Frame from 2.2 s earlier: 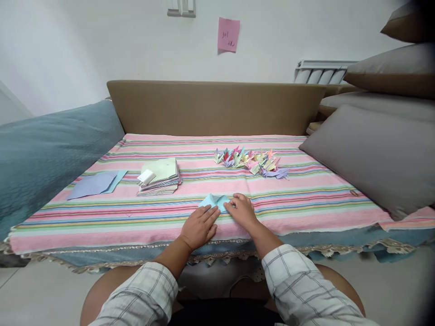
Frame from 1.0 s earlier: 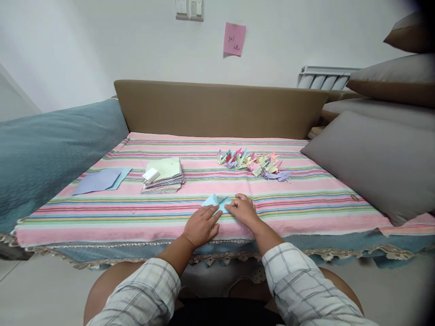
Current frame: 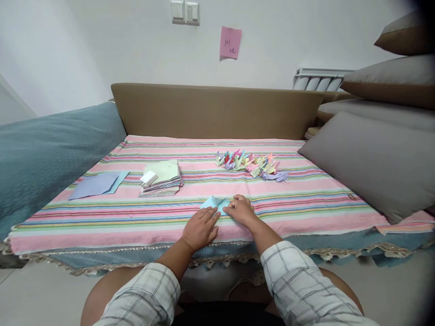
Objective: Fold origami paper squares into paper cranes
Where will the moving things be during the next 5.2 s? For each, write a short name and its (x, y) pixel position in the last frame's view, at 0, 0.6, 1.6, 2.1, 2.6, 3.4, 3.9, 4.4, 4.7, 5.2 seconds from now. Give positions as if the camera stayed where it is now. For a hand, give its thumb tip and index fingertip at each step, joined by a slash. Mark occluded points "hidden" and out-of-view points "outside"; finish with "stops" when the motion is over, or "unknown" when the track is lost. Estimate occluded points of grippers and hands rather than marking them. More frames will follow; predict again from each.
left hand: (216, 227)/(222, 214) (217, 226)/(223, 214) (217, 227)/(223, 215) (209, 228)/(208, 213) (207, 221)/(211, 213) (199, 213)/(209, 211) (211, 204)/(211, 210) (206, 212)/(208, 216) (207, 218)/(210, 214) (209, 218)/(207, 219)
right hand: (224, 208)/(228, 213) (223, 210)/(228, 214) (228, 226)/(221, 217) (226, 227)/(220, 216) (227, 217)/(226, 213) (224, 203)/(222, 200) (222, 206)/(219, 205) (223, 210)/(220, 196) (222, 208)/(215, 209) (219, 215)/(214, 211)

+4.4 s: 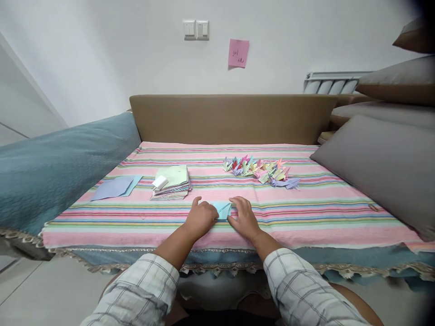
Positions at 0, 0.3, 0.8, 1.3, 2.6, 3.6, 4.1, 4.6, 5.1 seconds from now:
left hand: (214, 217)/(216, 221) (215, 223)/(218, 218) (217, 223)/(215, 224) (218, 218)/(216, 222) (212, 222)/(209, 227) (213, 227)/(212, 225) (214, 225)/(212, 229) (213, 227)/(210, 226) (220, 233)/(224, 216)
right hand: (230, 215)/(228, 201) (230, 213)/(223, 214) (226, 220)/(222, 216) (223, 213)/(220, 209) (222, 216)/(223, 213) (225, 224)/(220, 217) (221, 224)/(222, 220) (222, 226)/(223, 221) (221, 219)/(222, 217)

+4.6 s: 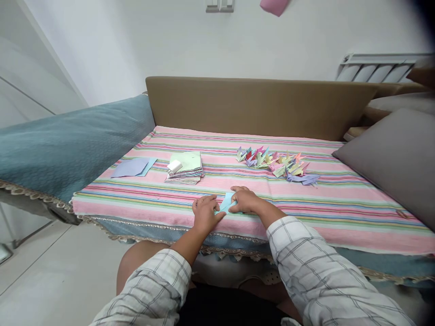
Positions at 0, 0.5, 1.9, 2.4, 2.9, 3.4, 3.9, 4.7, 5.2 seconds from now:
light blue folded origami paper: (228, 203) (230, 199) (237, 200) (238, 200) (238, 199) (238, 200) (234, 197) (234, 200) (232, 200)
left hand: (223, 213)/(219, 212) (229, 219)/(235, 204) (233, 223)/(236, 208) (235, 224)/(240, 206) (234, 224)/(240, 206) (235, 223)/(240, 206) (234, 222)/(241, 205) (232, 227)/(236, 205) (223, 228)/(223, 206)
right hand: (231, 213)/(232, 208) (231, 206)/(231, 204) (248, 200)/(243, 200) (250, 200)/(246, 200) (242, 212)/(236, 201) (248, 208)/(248, 201) (232, 217)/(232, 197) (233, 218)/(235, 199) (234, 221)/(232, 203)

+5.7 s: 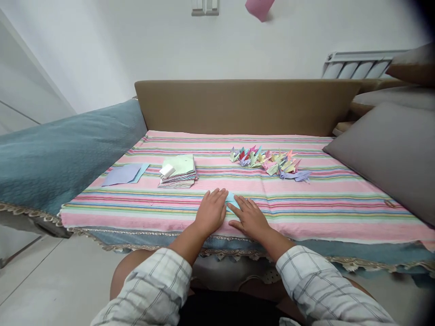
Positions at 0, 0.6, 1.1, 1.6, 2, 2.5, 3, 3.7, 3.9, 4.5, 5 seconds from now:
left hand: (224, 206)/(228, 194) (225, 204)/(227, 198) (225, 202)/(227, 199) (224, 203)/(225, 202) (226, 202)/(227, 203) (226, 202)/(226, 202) (225, 203)/(226, 203) (224, 213)/(229, 205) (224, 213)/(229, 204) (225, 218)/(229, 204) (225, 218)/(229, 203)

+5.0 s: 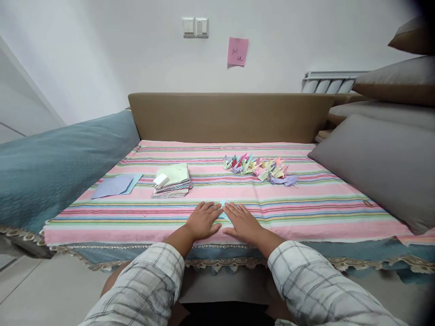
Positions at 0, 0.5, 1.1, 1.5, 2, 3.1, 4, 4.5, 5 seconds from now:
light blue folded origami paper: (223, 210) (221, 210) (226, 211) (222, 212) (226, 202) (219, 211) stops
left hand: (220, 225)/(224, 210) (208, 237)/(214, 216) (222, 229)/(224, 211) (222, 230)/(225, 219) (204, 195)/(204, 193) (206, 204)/(211, 200) (215, 209)/(216, 208) (218, 212)/(221, 208) (221, 212)/(223, 208)

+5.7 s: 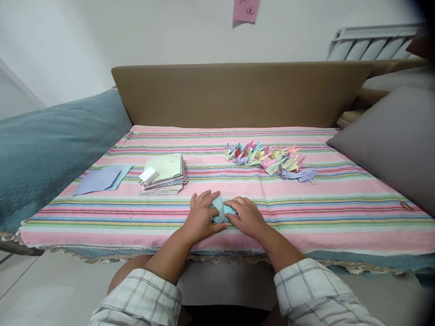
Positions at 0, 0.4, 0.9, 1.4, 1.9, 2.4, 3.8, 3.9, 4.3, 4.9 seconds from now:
light blue folded origami paper: (222, 210) (222, 208) (222, 208) (222, 206) (221, 206) (222, 206) (230, 209) (230, 209) (225, 209) (221, 209)
left hand: (225, 227)/(218, 223) (222, 219)/(221, 216) (227, 225)/(226, 209) (228, 219)/(226, 203) (226, 217)/(220, 206) (228, 216)/(225, 198) (234, 220)/(226, 214) (232, 219)/(225, 212) (218, 203)/(220, 194) (212, 204)/(213, 205)
right hand: (227, 214)/(224, 204) (228, 215)/(224, 204) (229, 214)/(225, 204) (230, 212)/(229, 211) (229, 212)/(224, 205) (230, 212)/(229, 210) (235, 213)/(233, 215) (234, 212)/(233, 216) (231, 210)/(232, 214) (227, 212)/(225, 208)

